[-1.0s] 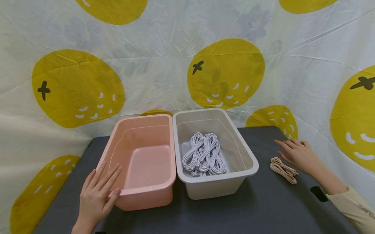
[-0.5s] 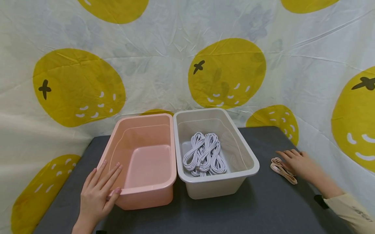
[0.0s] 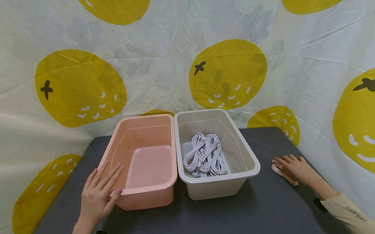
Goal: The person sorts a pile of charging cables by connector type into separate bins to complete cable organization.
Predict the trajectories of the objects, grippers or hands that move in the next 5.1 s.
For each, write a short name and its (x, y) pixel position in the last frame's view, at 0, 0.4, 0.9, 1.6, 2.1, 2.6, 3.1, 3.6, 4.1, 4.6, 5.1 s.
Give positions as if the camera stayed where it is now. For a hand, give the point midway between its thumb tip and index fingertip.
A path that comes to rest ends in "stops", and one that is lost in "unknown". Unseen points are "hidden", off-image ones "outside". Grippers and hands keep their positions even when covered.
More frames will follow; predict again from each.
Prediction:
bundled pink charging cable: (284, 167) (284, 167) (284, 167) (283, 166) (284, 165) (283, 160) (281, 152) (276, 142) (263, 131) (238, 122) (212, 115)
right hand: (285, 165) (284, 165) (287, 165) (283, 163) (285, 162) (286, 161) (283, 152) (277, 142) (265, 131) (240, 123) (214, 114)

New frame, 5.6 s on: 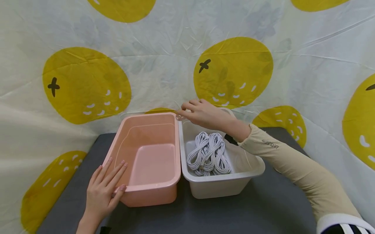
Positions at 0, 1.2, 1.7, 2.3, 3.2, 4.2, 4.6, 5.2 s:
bundled pink charging cable: (184, 118) (141, 130) (143, 167) stops
bundled pink charging cable: (288, 174) (288, 174) (288, 174) (288, 174) (288, 174) (288, 174) (288, 174) (282, 170)
right hand: (185, 116) (140, 134) (156, 130) (193, 129) (252, 138) (288, 159) (286, 168) (282, 170)

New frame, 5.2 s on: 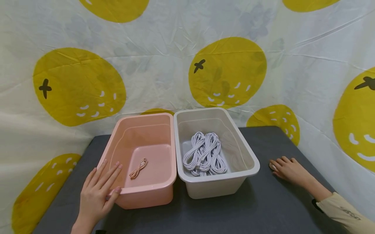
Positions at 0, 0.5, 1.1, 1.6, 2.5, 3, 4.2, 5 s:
bundled pink charging cable: (277, 168) (276, 167) (275, 166) (275, 159) (257, 132) (233, 125) (164, 133) (143, 131)
right hand: (276, 168) (277, 168) (277, 165) (279, 159) (259, 133) (235, 125) (164, 134) (138, 140)

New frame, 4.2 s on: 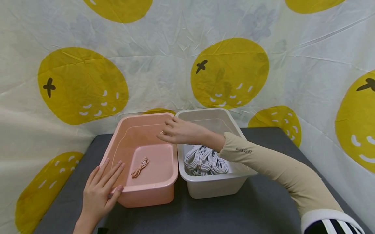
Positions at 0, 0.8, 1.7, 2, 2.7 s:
bundled pink charging cable: (166, 132) (145, 130) (160, 162) stops
right hand: (166, 134) (140, 139) (156, 136) (174, 135) (221, 134)

